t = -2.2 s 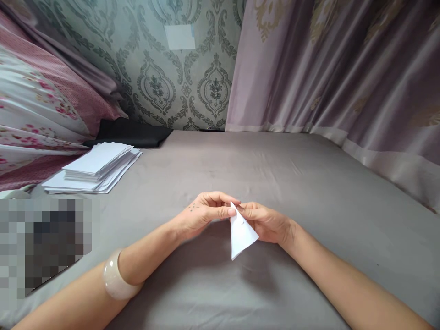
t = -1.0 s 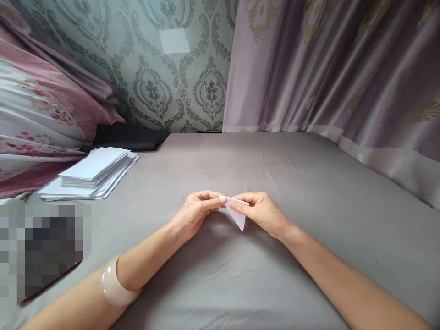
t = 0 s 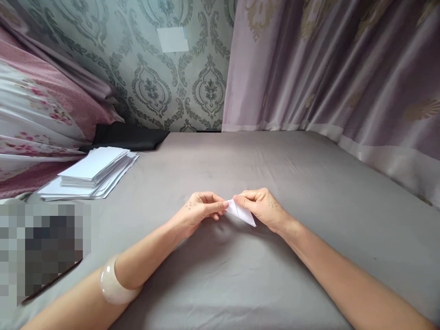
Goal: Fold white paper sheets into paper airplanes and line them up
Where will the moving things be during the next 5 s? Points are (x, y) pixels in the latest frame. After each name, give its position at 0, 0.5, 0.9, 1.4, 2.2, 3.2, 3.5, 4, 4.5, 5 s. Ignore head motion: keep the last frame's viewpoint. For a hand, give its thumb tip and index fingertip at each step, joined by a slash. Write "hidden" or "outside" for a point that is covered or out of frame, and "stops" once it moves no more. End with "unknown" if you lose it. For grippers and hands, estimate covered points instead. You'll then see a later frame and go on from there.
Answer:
white folded paper airplane: (241, 213) (229, 191) (228, 192) (227, 195) (219, 195) (228, 194) stops
left hand: (230, 205)/(226, 209) (221, 193)/(219, 198) (221, 191)/(217, 198) (215, 195)/(224, 200) (215, 195)/(216, 200) (213, 193)/(215, 199) stops
right hand: (232, 197)/(235, 210) (231, 197)/(236, 211) (236, 196)/(244, 208) (237, 198)/(230, 192) (222, 198)/(223, 199) (233, 190)/(231, 195) (229, 187)/(234, 196) (227, 186)/(233, 193) stops

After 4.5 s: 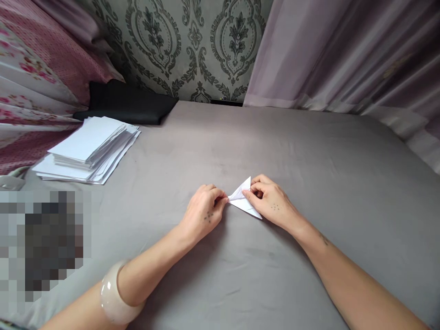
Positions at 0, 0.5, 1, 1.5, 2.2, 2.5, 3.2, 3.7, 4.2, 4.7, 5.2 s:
white folded paper airplane: (242, 199) (241, 199) (244, 199) (241, 187) (239, 190) (239, 190) (243, 199) (241, 197) (239, 200) stops
left hand: (225, 199)/(227, 203) (225, 199)/(225, 204) (222, 205)/(234, 205) (223, 210)/(232, 206) (215, 202)/(226, 199) (229, 199)/(227, 198) (231, 201)/(227, 202) (228, 196)/(228, 199) (223, 205)/(230, 207) (231, 199)/(230, 197) (229, 197)/(228, 199)
right hand: (245, 191)/(251, 200) (244, 191)/(249, 198) (246, 191)/(254, 194) (237, 210)/(231, 195) (238, 210)/(229, 196) (242, 207)/(229, 199) (244, 201)/(244, 181) (248, 198)/(245, 199) (254, 203)/(241, 210) (247, 203)/(251, 191) (242, 200)/(244, 201)

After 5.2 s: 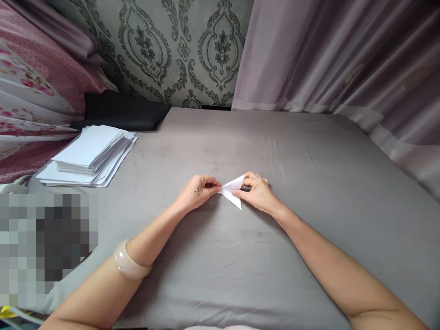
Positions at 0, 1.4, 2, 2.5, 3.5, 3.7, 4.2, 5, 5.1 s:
white folded paper airplane: (232, 192) (232, 197) (232, 199) (235, 200) (239, 200) (243, 200) (245, 191) stops
left hand: (222, 189)/(221, 191) (218, 190)/(223, 194) (222, 190)/(218, 195) (223, 195)/(222, 196) (231, 205)/(230, 197) (234, 208)/(234, 201) (237, 204)/(232, 207) (243, 205)/(239, 215) (243, 204)/(237, 214)
right hand: (233, 191)/(235, 192) (237, 194)/(225, 195) (243, 198)/(227, 197) (250, 201)/(235, 201) (253, 209)/(253, 213) (257, 210)/(257, 213) (252, 187)/(250, 188) (240, 192)/(247, 206) (240, 194)/(246, 207)

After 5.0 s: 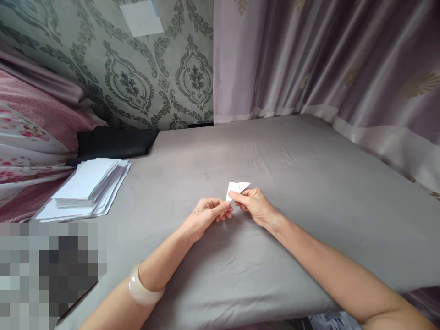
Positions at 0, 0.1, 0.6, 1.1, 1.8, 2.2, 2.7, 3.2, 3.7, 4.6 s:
white folded paper airplane: (234, 189) (233, 188) (235, 193) (230, 196) (228, 197) (228, 198) (228, 197) (227, 198) (231, 195) (229, 195)
left hand: (232, 203)/(232, 213) (232, 202)/(230, 213) (231, 199)/(234, 214) (231, 202)/(225, 196) (222, 201)/(217, 184) (224, 201)/(233, 202) (222, 206)/(233, 203) (220, 206)/(232, 193) (221, 206)/(231, 198) (218, 205)/(225, 196)
right hand: (228, 192)/(237, 204) (227, 194)/(236, 205) (235, 185)/(242, 199) (233, 186)/(239, 206) (235, 198)/(239, 197) (234, 198)/(228, 196) (234, 199)/(227, 198) (233, 200)/(229, 201) (241, 211)/(229, 206) (239, 215)/(228, 213)

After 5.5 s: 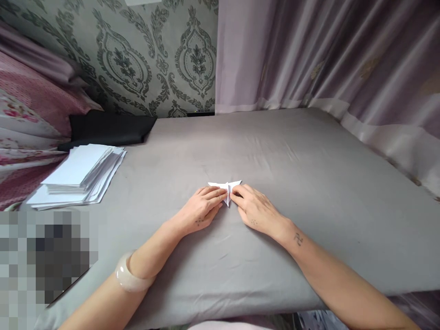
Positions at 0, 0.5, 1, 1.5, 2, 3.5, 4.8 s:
left hand: (219, 204)/(231, 196) (220, 202)/(233, 198) (221, 204)/(233, 197) (219, 203)/(228, 200) (217, 204)/(226, 201) (199, 190)/(211, 187) (183, 178)/(192, 173)
right hand: (242, 203)/(231, 202) (242, 207)/(232, 207) (244, 208)/(231, 206) (243, 197)/(231, 197) (233, 197)/(228, 198) (235, 193)/(229, 193) unknown

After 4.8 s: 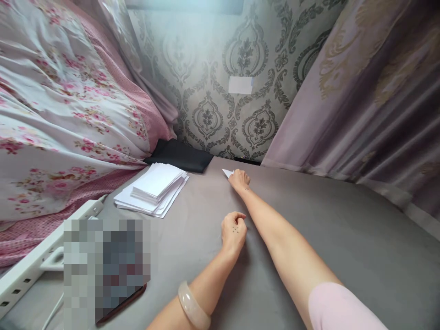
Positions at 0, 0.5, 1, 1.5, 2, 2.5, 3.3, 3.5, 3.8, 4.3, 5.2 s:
left hand: (238, 221)/(246, 218) (240, 222)/(248, 218) (239, 221)/(247, 218) (238, 222)/(246, 220) (241, 226)/(247, 224) (162, 186)/(165, 182) (172, 181)/(162, 178) (172, 183)/(161, 178) (167, 183)/(159, 178) (165, 184)/(157, 177) (163, 185)/(156, 179)

